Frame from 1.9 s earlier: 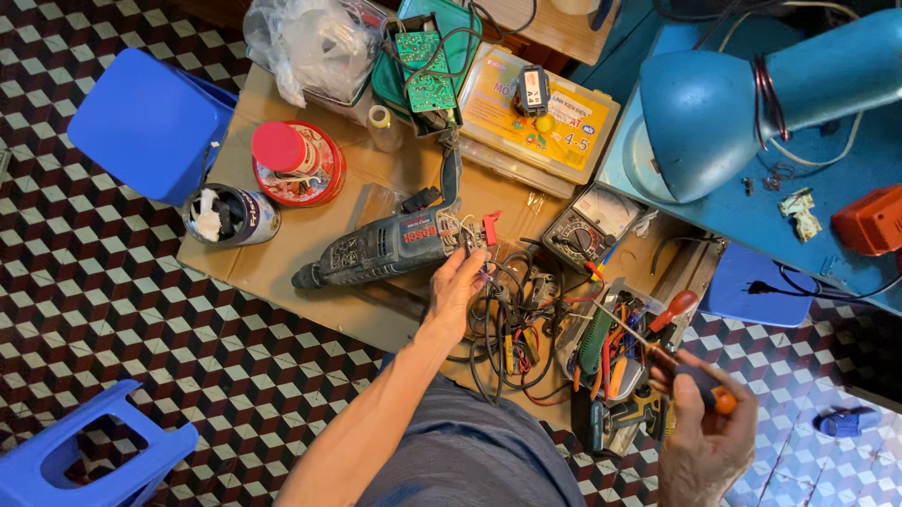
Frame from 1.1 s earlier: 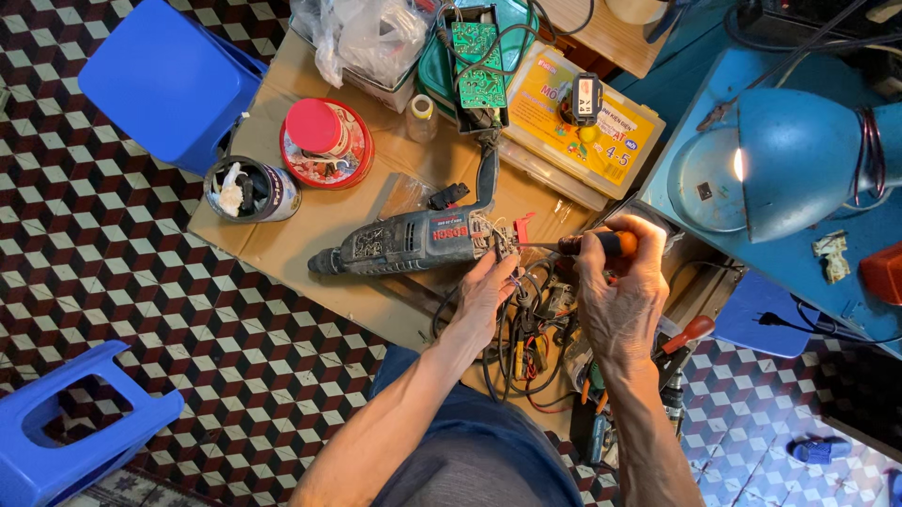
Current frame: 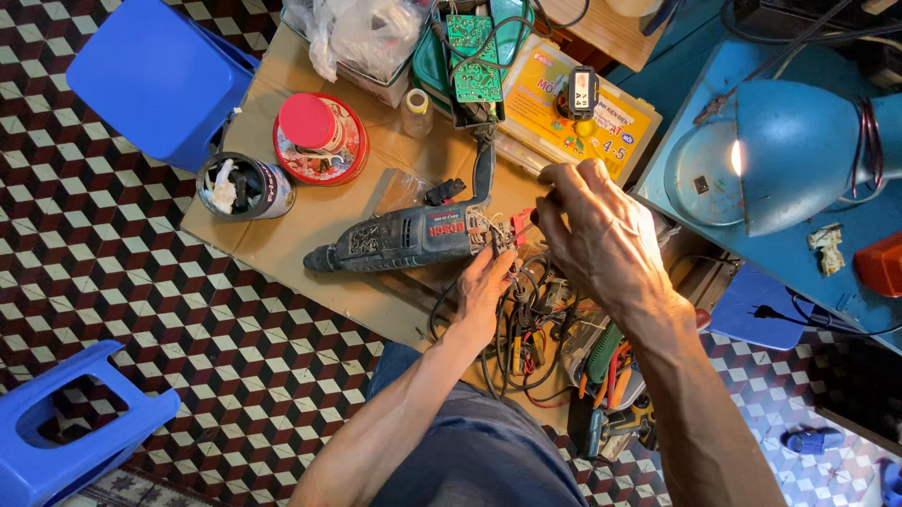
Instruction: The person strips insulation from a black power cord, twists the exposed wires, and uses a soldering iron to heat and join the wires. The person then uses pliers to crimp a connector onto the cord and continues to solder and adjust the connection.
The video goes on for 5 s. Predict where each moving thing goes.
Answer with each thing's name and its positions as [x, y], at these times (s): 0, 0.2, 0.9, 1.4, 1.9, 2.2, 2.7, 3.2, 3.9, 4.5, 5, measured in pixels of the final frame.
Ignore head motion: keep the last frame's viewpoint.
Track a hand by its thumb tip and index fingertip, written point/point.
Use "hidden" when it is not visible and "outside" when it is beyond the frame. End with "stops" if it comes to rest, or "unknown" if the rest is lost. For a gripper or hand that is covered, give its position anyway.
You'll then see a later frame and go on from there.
screwdriver with black and orange handle: [544, 214] [548, 208] [530, 214] [523, 218] [529, 221] [597, 253] hidden hidden [539, 256] [571, 285] [601, 304]
black power cord: [498, 334] [498, 334] [498, 334] [498, 334] [498, 334] [498, 334] [508, 319] [504, 317] [504, 316] [508, 329] [508, 329]
right hand: [541, 203]/[553, 185] [533, 206]/[546, 190] [535, 212]/[535, 189] [529, 221]/[527, 191] [529, 221]/[533, 192] [596, 251]/[603, 235] [522, 249]/[528, 250] [522, 250]/[524, 254] [522, 251]/[524, 258] [551, 267]/[556, 256] [585, 294]/[596, 276]

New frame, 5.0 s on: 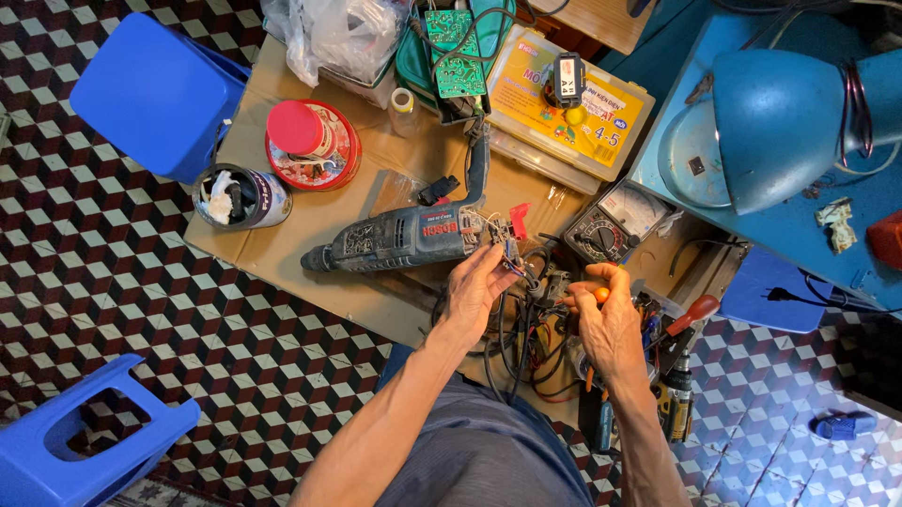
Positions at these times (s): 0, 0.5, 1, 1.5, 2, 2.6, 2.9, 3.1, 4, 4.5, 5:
screwdriver with black and orange handle: [599, 297] [594, 299] [615, 299] hidden hidden [536, 254] [545, 256] [547, 269] [563, 283] [569, 289] [574, 294]
drill switch with red trigger: [512, 242] [508, 241] [509, 237] [504, 235] [500, 234] [504, 236] [504, 238] [497, 236] [503, 222] stops
left hand: [497, 248]/[505, 246] [494, 251]/[500, 246] [498, 248]/[505, 237] [501, 252]/[505, 235] [501, 259]/[498, 242] [504, 259]/[504, 244] [503, 260]/[501, 245] [499, 254]/[491, 238] [528, 264]/[530, 258] [530, 260]/[528, 256] [527, 268]/[523, 263]
right hand: [582, 289]/[593, 268] [581, 292]/[582, 280] [595, 284]/[602, 274] [515, 248]/[519, 248] [507, 256]/[523, 254] [516, 254]/[522, 260] [517, 254]/[522, 265] [519, 266]/[523, 272] [543, 258]/[540, 259] [548, 247]/[543, 257] [602, 238]/[597, 247]

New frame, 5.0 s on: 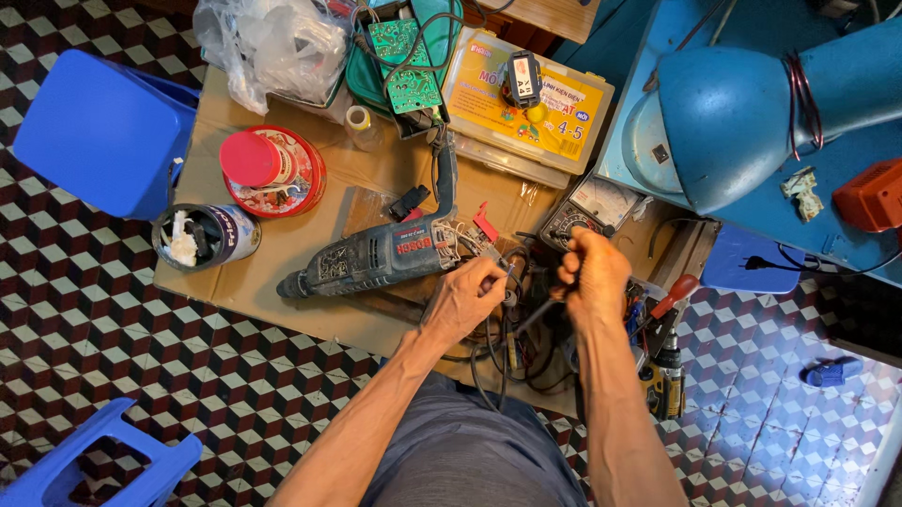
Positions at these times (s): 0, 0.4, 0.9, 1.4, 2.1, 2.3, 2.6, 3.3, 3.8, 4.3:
screwdriver with black and orange handle: [555, 296] [634, 319] [607, 306] stops
black power cord: [493, 335] [495, 339] [494, 356] [488, 354] [489, 337] [489, 333] stops
right hand: [575, 237]/[572, 246] [617, 306]/[625, 306] [546, 300]/[552, 277] [521, 301]/[535, 272] [516, 290]/[517, 287] [524, 281]/[513, 290] [533, 294]/[538, 276] [530, 276]/[517, 282] [525, 283]/[531, 272] [521, 291]/[534, 272]

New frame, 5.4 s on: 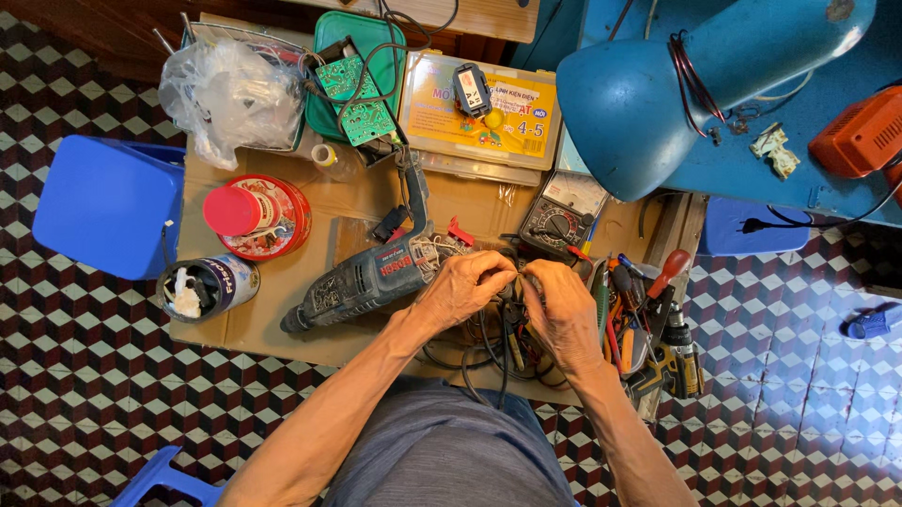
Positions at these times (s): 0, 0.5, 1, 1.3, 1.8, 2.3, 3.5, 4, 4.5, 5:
right hand: [525, 283]/[531, 266] [528, 276]/[532, 267] [527, 277]/[530, 264] [522, 278]/[527, 267] [523, 275]/[526, 267] [523, 270]/[529, 267] [528, 252]/[514, 253] [525, 254]/[515, 254] [537, 258]/[514, 259] [526, 267]/[514, 266]

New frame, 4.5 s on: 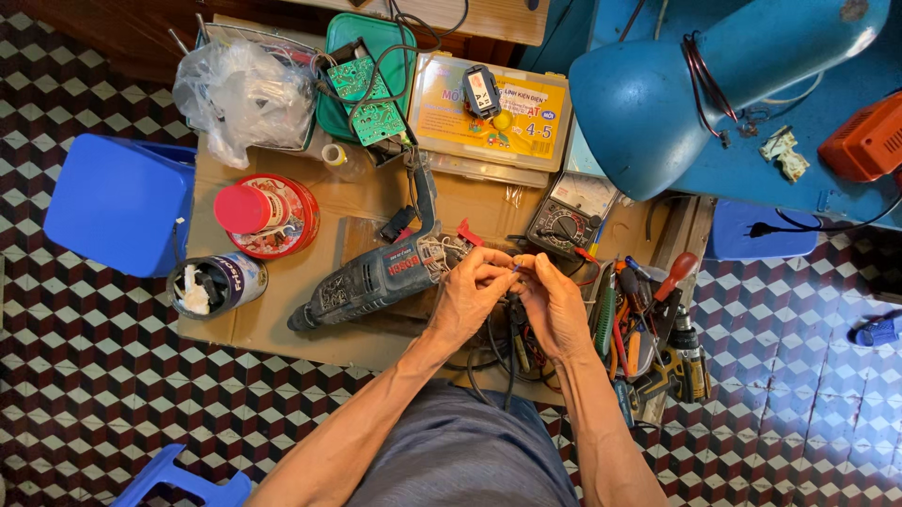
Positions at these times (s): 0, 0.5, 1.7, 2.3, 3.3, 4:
drill switch with red trigger: [465, 239] [465, 239] [470, 260] stops
left hand: [512, 274]/[506, 262] [514, 279]/[507, 267] [477, 276]/[482, 271] stops
right hand: [542, 259]/[519, 260] [530, 268]/[519, 267] [497, 270]/[495, 264] [491, 278]/[495, 272] stops

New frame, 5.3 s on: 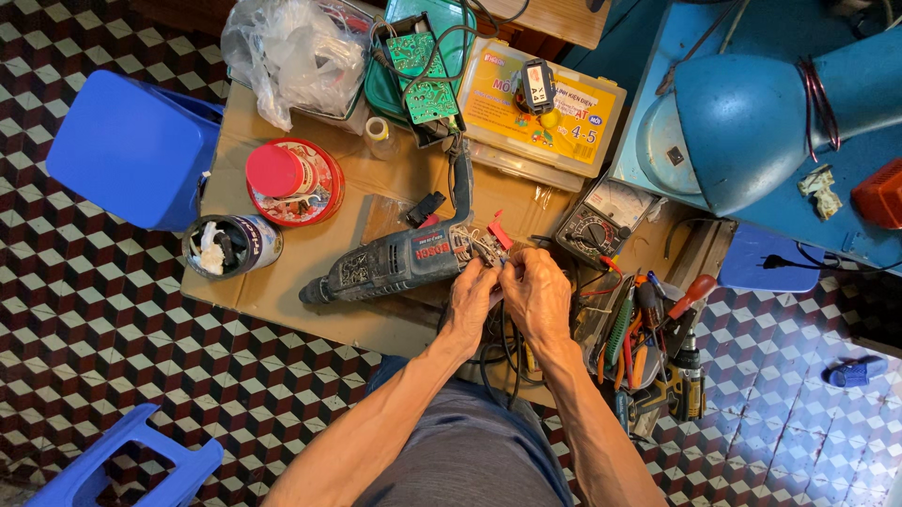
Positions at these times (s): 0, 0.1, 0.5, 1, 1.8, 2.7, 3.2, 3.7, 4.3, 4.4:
black power cord: [506, 337] [506, 337] [504, 336] [504, 335] [506, 337] [533, 344] stops
right hand: [509, 265]/[517, 265] [508, 266]/[515, 264] [510, 267]/[515, 260] [506, 268]/[514, 261] [509, 262]/[515, 259] [655, 351]/[652, 348] [652, 316]/[651, 321] [697, 299]/[695, 298] [699, 277]/[725, 279] [703, 274]/[730, 276]

